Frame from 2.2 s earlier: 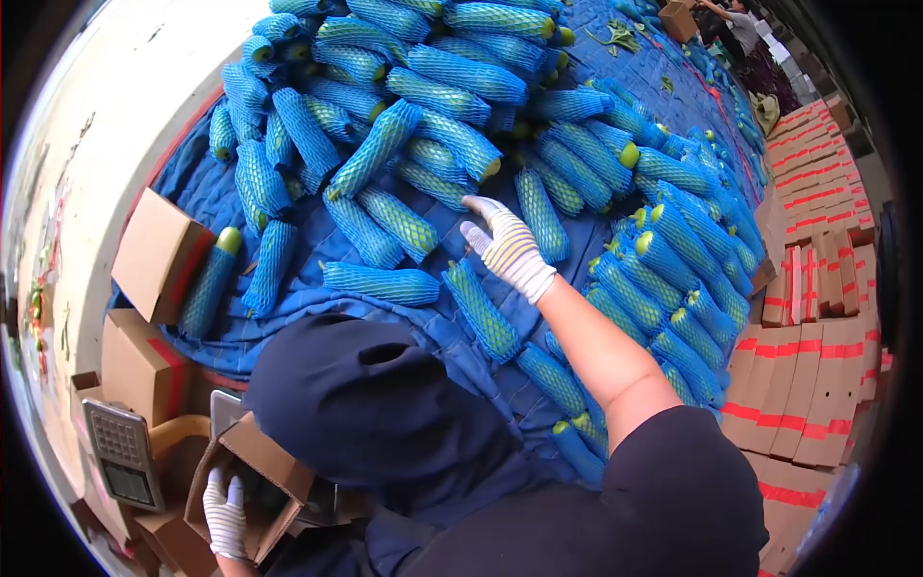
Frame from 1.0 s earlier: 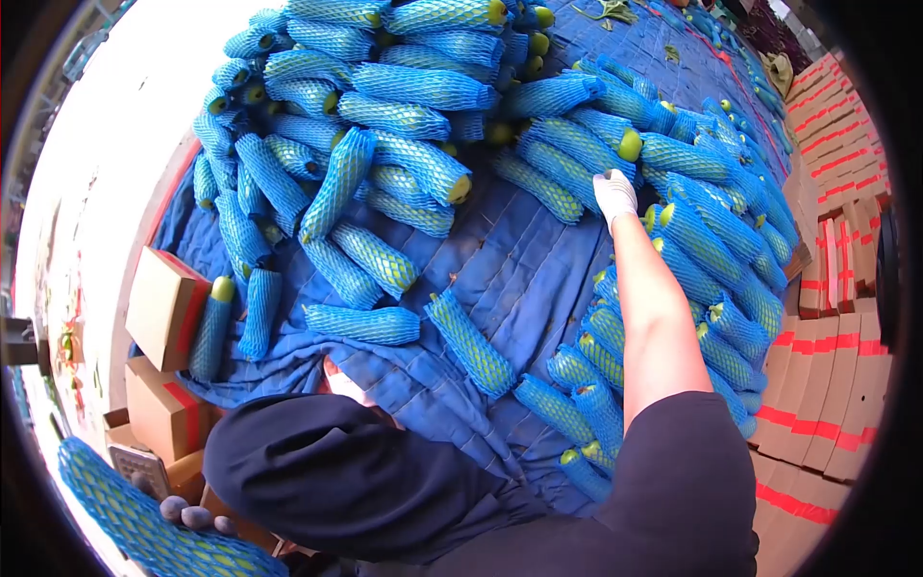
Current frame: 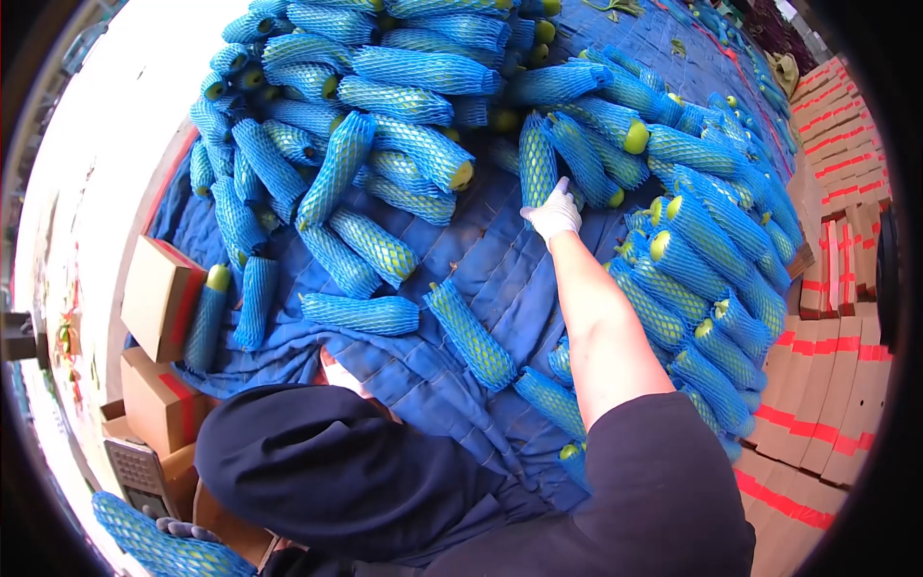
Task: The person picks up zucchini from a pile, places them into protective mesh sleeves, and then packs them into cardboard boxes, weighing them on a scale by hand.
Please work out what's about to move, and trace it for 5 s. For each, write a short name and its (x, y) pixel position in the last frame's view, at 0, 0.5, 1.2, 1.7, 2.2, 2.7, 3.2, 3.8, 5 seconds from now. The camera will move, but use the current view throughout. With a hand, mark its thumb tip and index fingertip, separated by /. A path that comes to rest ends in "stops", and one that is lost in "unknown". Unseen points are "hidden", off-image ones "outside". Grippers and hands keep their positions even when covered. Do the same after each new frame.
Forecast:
zucchini in blue mesh sleeve: (166, 545) (158, 550) outside outside outside outside (193, 556) (269, 515) (240, 566)
zucchini in blue mesh sleeve: (538, 163) (469, 274) (524, 262) stops
zucchini in blue mesh sleeve: hidden hidden (590, 398) (509, 441) (518, 429) stops
zucchini in blue mesh sleeve: (549, 401) (549, 401) (549, 401) (549, 401) (547, 398) (547, 423) (394, 500) (153, 543) (213, 541)
left hand: (159, 553)/(121, 511) (160, 553)/(122, 537) (167, 554)/(138, 553) outside outside outside outside/(182, 547) (268, 534)/(250, 506) (211, 550)/(207, 536)
right hand: (521, 211)/(566, 180) (476, 304)/(481, 278) (583, 419)/(609, 387) (521, 436)/(536, 401) (547, 423)/(570, 386) (566, 418)/(532, 425) (456, 567)/(304, 447) outside/(156, 529) (188, 517)/(184, 497)

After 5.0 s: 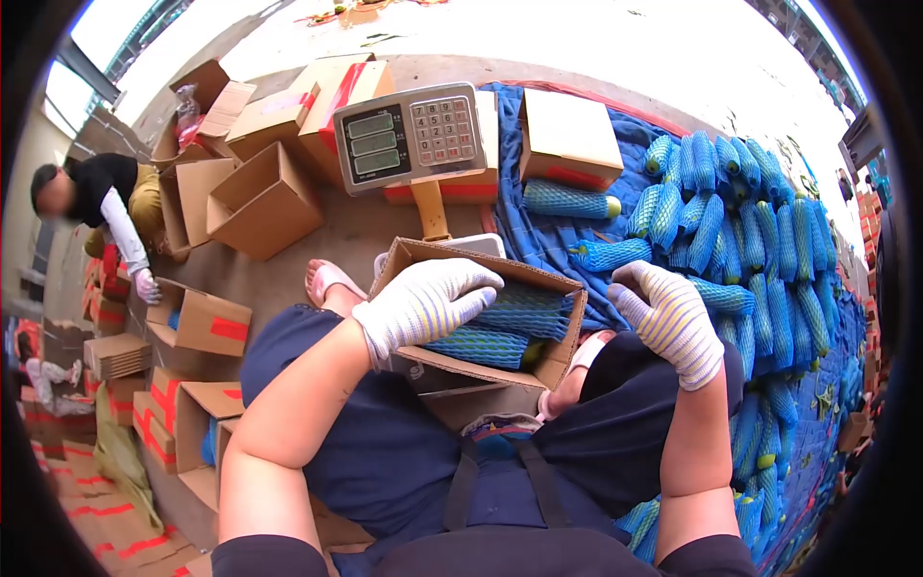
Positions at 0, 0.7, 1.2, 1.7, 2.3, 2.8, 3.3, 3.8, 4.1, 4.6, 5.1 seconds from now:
open cardboard box with red tape: (483, 314) (486, 318) (396, 267) (207, 321) (196, 332) stops
open cardboard box with red tape: (264, 202) (264, 202) (264, 202) (264, 202) (256, 212) (304, 253) (451, 309) (443, 305) stops
zucchini in blue mesh sleeve: (473, 346) (475, 344) (368, 304) (204, 332) (187, 329) hidden hidden hidden hidden hidden hidden
zucchini in blue mesh sleeve: (516, 307) (506, 303) (406, 258) hidden hidden hidden hidden hidden hidden hidden hidden
zucchini in blue mesh sleeve: (629, 516) (629, 516) (629, 516) (629, 516) (629, 516) (629, 516) (629, 516) (631, 519) (607, 513) stops
left hand: (491, 301)/(496, 288) (485, 281)/(468, 262) (313, 271)/(301, 282) (224, 352)/(234, 350) (258, 243)/(249, 215) (248, 323)/(262, 306) (446, 357)/(458, 336) (558, 348)/(589, 304) (586, 383)/(623, 344) (603, 423)/(635, 386) (699, 511)/(708, 461)
right hand: (612, 297)/(617, 284) (551, 335)/(576, 349) (507, 265)/(512, 269) (415, 285)/(410, 261) (500, 333)/(501, 304) (561, 365)/(561, 329) (723, 448)/(733, 432) (629, 530)/(635, 530) (636, 533)/(647, 532) (653, 526)/(670, 528) (685, 515)/(673, 506)

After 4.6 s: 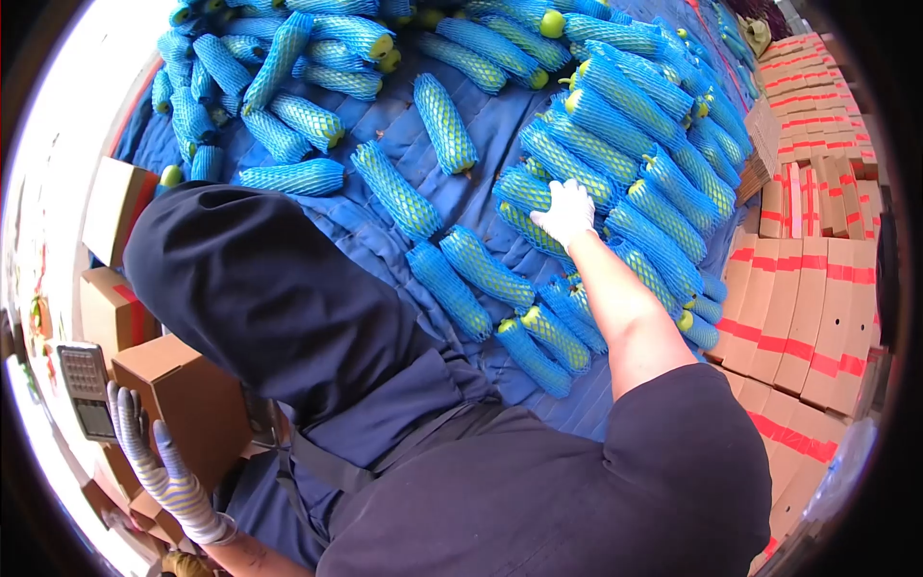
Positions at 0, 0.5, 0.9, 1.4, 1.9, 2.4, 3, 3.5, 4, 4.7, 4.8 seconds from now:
zucchini in blue mesh sleeve: (541, 198) (507, 211) (158, 373) (140, 438) (220, 373) hidden hidden hidden hidden hidden hidden
zucchini in blue mesh sleeve: (567, 162) (567, 162) (551, 162) (488, 177) (80, 424) (162, 460) hidden hidden hidden hidden hidden
zucchini in blue mesh sleeve: (353, 35) (353, 35) (353, 35) (353, 35) (353, 35) (353, 35) (353, 35) (341, 38) (273, 168) (219, 262) (219, 262)
zucchini in blue mesh sleeve: hidden hidden hidden hidden hidden hidden (315, 1) (315, 1) (315, 1) (276, 59) (262, 113)
left hand: (148, 429)/(121, 396) (184, 412)/(169, 331) (94, 414)/(113, 287) (156, 449)/(124, 424) (227, 403)/(211, 381) (190, 409)/(209, 392) (195, 397)/(196, 397) (161, 401)/(174, 399) (131, 352)/(140, 354) (127, 329)/(139, 330) (126, 326)/(139, 328)
right hand: (534, 217)/(557, 191) (499, 196)/(489, 200) (495, 200)/(507, 169) (484, 212)/(489, 165) (90, 423)/(56, 404) (171, 438)/(160, 437) (253, 120)/(258, 104) (345, 61)/(365, 40) (279, 153)/(296, 138) (310, 79)/(317, 84) (303, 108)/(314, 106)

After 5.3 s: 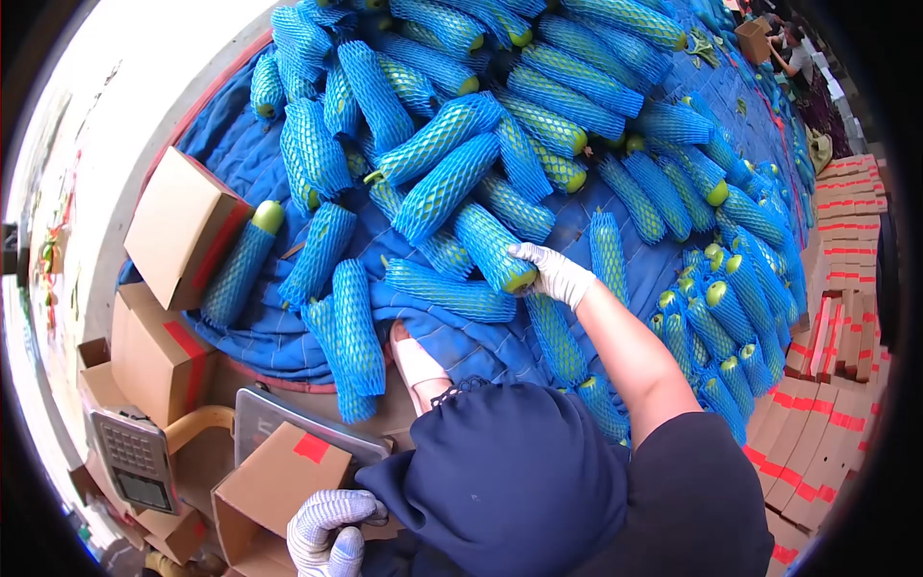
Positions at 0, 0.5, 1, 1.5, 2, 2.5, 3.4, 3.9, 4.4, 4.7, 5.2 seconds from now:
zucchini in blue mesh sleeve: (493, 247) (427, 288) (384, 286) stops
zucchini in blue mesh sleeve: (557, 166) (557, 166) (548, 164) (564, 216) (297, 368) (330, 341) (304, 334) (266, 338) (271, 369) (255, 383) (263, 373)
zucchini in blue mesh sleeve: (542, 125) (542, 125) (542, 125) (542, 125) (542, 125) (523, 131) (409, 267) stops
zucchini in blue mesh sleeve: (376, 95) (376, 95) (376, 95) (376, 95) (376, 95) (376, 95) (376, 95) (298, 169) (270, 306) stops
left hand: (360, 528)/(364, 504) (338, 478)/(332, 433) (300, 449)/(301, 418) (318, 474)/(318, 438) (253, 385)/(279, 315) (303, 346)/(323, 334) (266, 355)/(309, 309) (228, 363)/(258, 322) (236, 391)/(283, 354) (228, 408)/(268, 369) (227, 401)/(274, 362)
right hand: (508, 253)/(497, 256) (493, 344)/(461, 290) (548, 180)/(566, 165) (578, 227)/(565, 227) (484, 311)/(438, 261) (535, 169)/(565, 133) (401, 135)/(409, 115) (308, 210)/(332, 153) (395, 132)/(414, 120) (395, 111)/(418, 118) (373, 98)/(389, 114)

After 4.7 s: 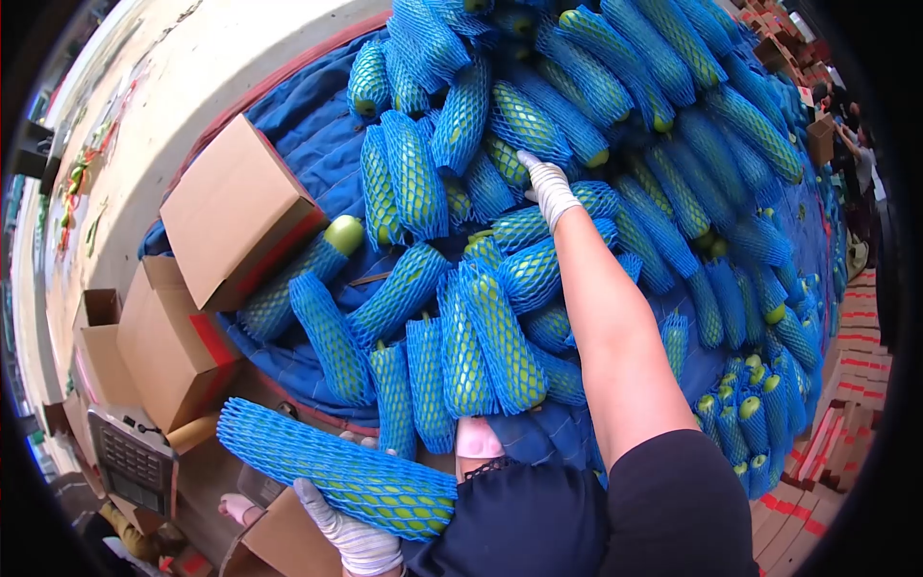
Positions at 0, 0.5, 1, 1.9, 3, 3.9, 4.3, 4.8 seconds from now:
zucchini in blue mesh sleeve: (339, 469) (348, 465) (354, 481) (350, 475) outside outside outside outside
zucchini in blue mesh sleeve: (506, 162) (498, 167) (512, 197) (369, 361) stops
zucchini in blue mesh sleeve: (558, 118) (558, 118) (558, 118) (558, 118) (589, 130) outside outside outside
left hand: (291, 482)/(340, 437) (293, 477)/(349, 432) (297, 500)/(352, 445) (296, 488)/(338, 445) outside unknown
right hand: (514, 156)/(529, 168) (499, 137)/(501, 155) (545, 238)/(529, 203) (554, 170)/(571, 179) (639, 157)/(615, 148) outside outside outside/(354, 566)

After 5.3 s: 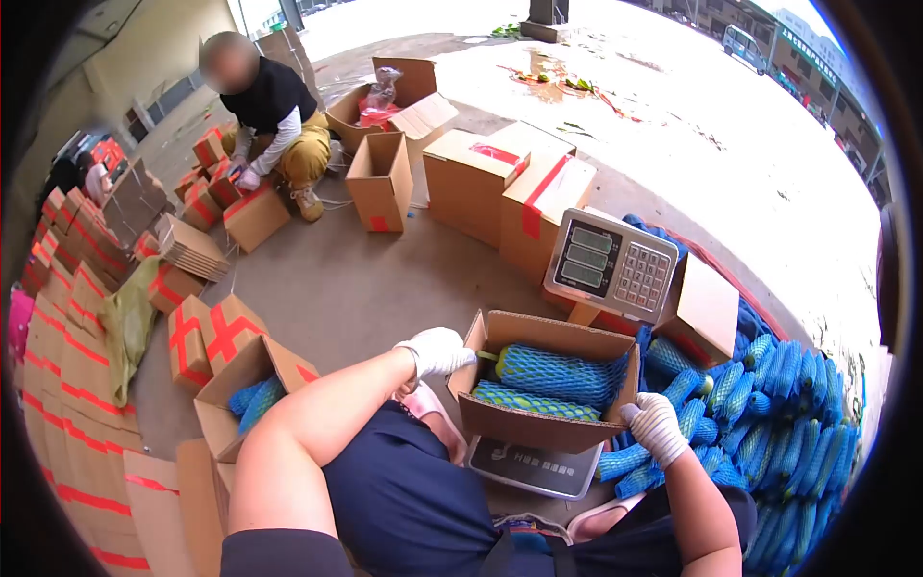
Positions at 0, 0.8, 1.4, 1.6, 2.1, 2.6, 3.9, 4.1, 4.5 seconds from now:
open cardboard box with red tape: (545, 382) (330, 306) (317, 287) stops
large cardboard box with red tape: (545, 209) (545, 209) (552, 196) (541, 195) (484, 261) (462, 291) (614, 412) (603, 424) (627, 427)
zucchini in blue mesh sleeve: (535, 404) (314, 305) (321, 281) (321, 281) (321, 281) hidden hidden hidden hidden
zucchini in blue mesh sleeve: (558, 375) (329, 298) hidden hidden hidden hidden hidden hidden hidden
left hand: (473, 359)/(448, 361) (319, 328)/(334, 337) (527, 232)/(539, 200) (506, 264)/(518, 224) (487, 268)/(494, 226) (471, 300)/(462, 284) (513, 453)/(525, 445) (507, 471)/(526, 465) (559, 500)/(575, 467)
right hand: (619, 407)/(621, 409) (589, 443)/(593, 430) (605, 441)/(611, 422) (612, 442)/(617, 423) (615, 473)/(621, 445) (611, 489)/(618, 459) (752, 479)/(769, 443) (746, 454)/(750, 432) (671, 429)/(699, 430)

